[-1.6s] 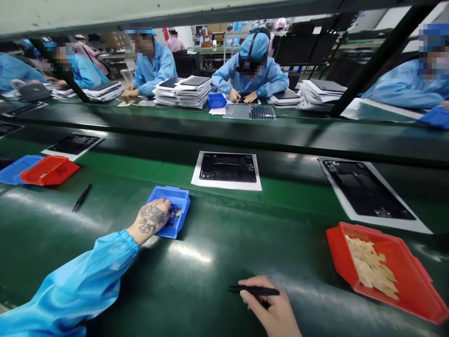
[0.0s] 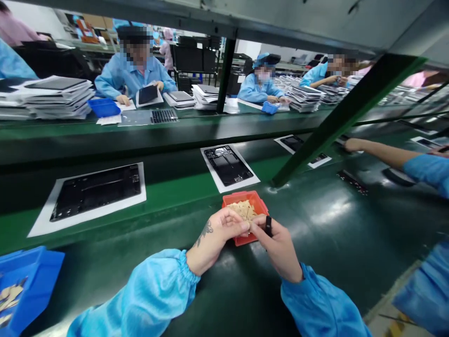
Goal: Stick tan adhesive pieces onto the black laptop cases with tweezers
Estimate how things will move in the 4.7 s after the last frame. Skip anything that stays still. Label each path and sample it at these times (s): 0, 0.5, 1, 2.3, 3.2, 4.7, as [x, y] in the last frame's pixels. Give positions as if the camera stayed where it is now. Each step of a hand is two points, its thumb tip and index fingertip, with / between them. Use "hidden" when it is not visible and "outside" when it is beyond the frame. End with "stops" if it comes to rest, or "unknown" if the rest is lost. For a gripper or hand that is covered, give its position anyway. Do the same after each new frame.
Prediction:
black tweezers: [269, 226] [285, 222] [282, 223] [229, 204] hidden [154, 335]
black laptop case on white sheet: [228, 165] [228, 165] [228, 165] [228, 165] [174, 167] [186, 301]
small tan-backed adhesive piece: [249, 226] [266, 212] [258, 216] [162, 242] [111, 273] [135, 296]
left hand: [248, 225]/[242, 225] [248, 208]/[246, 214] [255, 213]/[256, 217] [149, 244]/[161, 225] [92, 277]/[116, 250] [118, 299]/[141, 283]
right hand: [249, 225]/[248, 231] [271, 211]/[269, 217] [262, 217]/[261, 219] [217, 203]/[222, 209] [177, 186]/[182, 182] [167, 336]/outside

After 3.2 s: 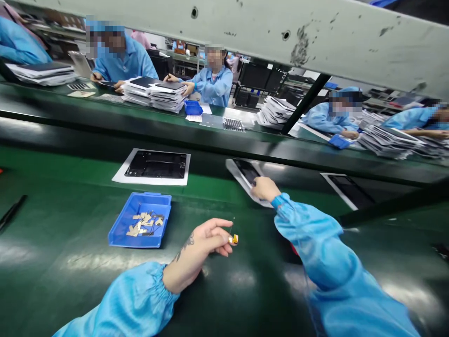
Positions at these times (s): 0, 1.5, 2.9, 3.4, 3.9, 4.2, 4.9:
black tweezers: hidden [295, 296] [243, 231] [241, 235] stops
black laptop case on white sheet: [250, 175] [252, 290] stops
small tan-backed adhesive piece: [234, 240] [262, 264] [228, 246] [224, 252] stops
left hand: [232, 236]/[233, 225] [257, 259]/[267, 257] [226, 262]/[232, 255] [222, 268]/[228, 259] [222, 268]/[228, 258] [222, 269]/[227, 259] [221, 267]/[222, 251]
right hand: [250, 192]/[253, 190] [293, 304]/[294, 294] [237, 230]/[238, 232] [233, 236]/[234, 238] [232, 236]/[233, 239] stops

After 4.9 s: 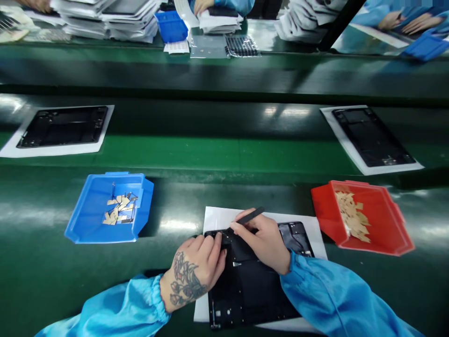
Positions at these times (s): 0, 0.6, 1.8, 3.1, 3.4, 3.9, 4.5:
black tweezers: [247, 218] [254, 225] [253, 222] [257, 216] [252, 222] [246, 233] [316, 178]
left hand: [221, 251]/[222, 233] [223, 250]/[222, 232] [229, 257]/[228, 232] [228, 259]/[232, 235] [227, 259]/[232, 235] [226, 260]/[231, 239] [237, 219]/[242, 208]
right hand: [233, 222]/[235, 223] [240, 227]/[241, 229] [241, 223]/[242, 224] [246, 215]/[250, 215] [239, 225]/[239, 223] [237, 233]/[233, 231] unknown

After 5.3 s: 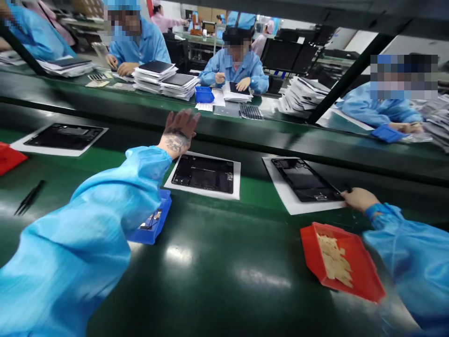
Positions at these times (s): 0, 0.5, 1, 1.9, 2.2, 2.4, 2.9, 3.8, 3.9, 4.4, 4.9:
black tweezers: [345, 192] [372, 173] [338, 204] [278, 262] [277, 262] [277, 261] [282, 261] [407, 334] [412, 328] [405, 319] [418, 319]
black laptop case on white sheet: [306, 180] [309, 163] [279, 223] [238, 304] stops
small tan-backed adhesive piece: hidden hidden hidden hidden hidden [156, 209] [148, 201] [361, 305] [368, 306] [364, 293] [374, 282]
left hand: [195, 136]/[199, 122] [170, 166]/[166, 172] [155, 214]/[154, 215] [143, 216]/[151, 218] [147, 213]/[149, 218] [145, 216]/[148, 220] [148, 201]/[145, 203] [374, 308]/[357, 293] [379, 309]/[361, 293] [383, 301]/[360, 292] [365, 265]/[366, 271]
right hand: [335, 194]/[341, 199] [354, 172]/[356, 176] unknown

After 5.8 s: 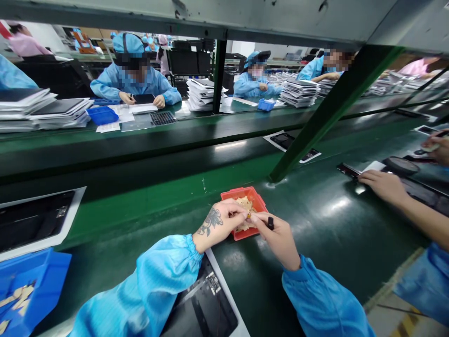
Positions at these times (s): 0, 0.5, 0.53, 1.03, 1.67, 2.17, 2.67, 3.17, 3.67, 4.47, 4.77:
black tweezers: [270, 223] [267, 222] [267, 221] [267, 217] [192, 308] outside [184, 283] [162, 243] [160, 252] [153, 258] [155, 259]
small tan-backed adhesive piece: [249, 215] [248, 215] [248, 214] [238, 207] [151, 280] [128, 312] [148, 303] [144, 268] [139, 279] [134, 289] [134, 291]
left hand: [248, 213]/[250, 219] [244, 213]/[246, 217] [242, 212]/[245, 215] [238, 207]/[239, 200] [136, 284]/[152, 253] [103, 322]/[134, 274] [70, 334]/[89, 307] [97, 307]/[109, 297] [129, 296]/[134, 294] [123, 318]/[141, 299] [120, 320]/[130, 304]
right hand: [252, 217]/[246, 219] [254, 216]/[251, 221] [255, 215]/[252, 220] [258, 211]/[252, 208] [177, 303]/[159, 298] outside [175, 282]/[176, 276] [150, 248]/[163, 240] [150, 253]/[163, 246] [138, 263]/[152, 257] [141, 268]/[149, 262]

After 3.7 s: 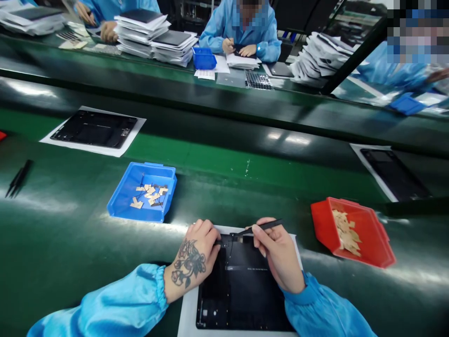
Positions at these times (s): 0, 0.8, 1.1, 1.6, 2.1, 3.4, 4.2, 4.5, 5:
black tweezers: [260, 227] [248, 227] [246, 228] [245, 227] [245, 228] [252, 230] [256, 235] [251, 235] [243, 246]
small tan-backed adhesive piece: [233, 237] [224, 241] [222, 241] [222, 241] [222, 240] hidden hidden hidden hidden
left hand: [216, 242]/[219, 243] [215, 257]/[227, 251] [212, 257]/[219, 250] [214, 256]/[220, 248] [216, 253]/[220, 238] [218, 256]/[219, 237] [221, 260]/[223, 238] [223, 263]/[228, 237] [221, 264]/[225, 241]
right hand: [254, 225]/[258, 222] [237, 225]/[243, 225] [234, 228]/[239, 227] [233, 227]/[238, 226] [233, 228]/[237, 227] [240, 228]/[245, 229] [241, 233]/[244, 233] [240, 237]/[240, 232] [230, 246]/[230, 243]

